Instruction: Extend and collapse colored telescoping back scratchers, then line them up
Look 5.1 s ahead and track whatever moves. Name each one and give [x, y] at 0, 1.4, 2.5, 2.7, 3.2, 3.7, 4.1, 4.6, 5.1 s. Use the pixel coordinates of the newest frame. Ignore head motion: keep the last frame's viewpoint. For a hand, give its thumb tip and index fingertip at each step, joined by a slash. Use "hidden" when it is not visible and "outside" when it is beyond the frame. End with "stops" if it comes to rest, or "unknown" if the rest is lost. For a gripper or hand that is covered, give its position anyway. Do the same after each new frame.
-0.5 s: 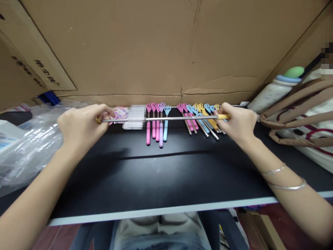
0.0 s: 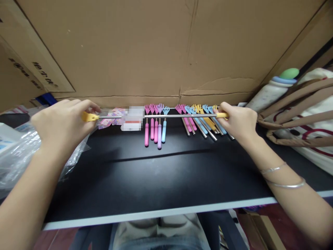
yellow telescoping back scratcher: [159, 116] [168, 133] [166, 127] [166, 127] [167, 139] [171, 142] [172, 146] [166, 125] [174, 127]
left hand: [94, 113]/[96, 110] [127, 134]/[131, 133] [116, 128]/[121, 126] [115, 127]/[120, 125] [136, 140]/[139, 140] [148, 143]/[149, 141] [152, 147]/[151, 145] [116, 129]/[112, 126] [97, 129]/[92, 130]
right hand: [215, 112]/[220, 116] [198, 130]/[201, 131] [206, 124]/[211, 127] [204, 121]/[212, 129] [192, 136]/[195, 138] [183, 142]/[190, 140] [180, 146]/[184, 144] [208, 127]/[215, 127] [243, 125]/[246, 126]

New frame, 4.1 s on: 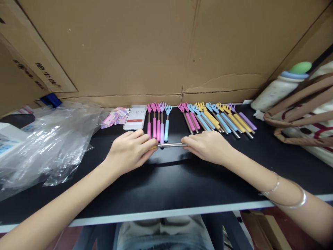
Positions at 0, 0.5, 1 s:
yellow telescoping back scratcher: [175, 145] [168, 124] [176, 126]
left hand: [155, 147]/[153, 144] [118, 128]/[114, 126] [99, 129]/[94, 129]
right hand: [183, 146]/[187, 144] [212, 126]/[219, 126] [249, 124]/[252, 124]

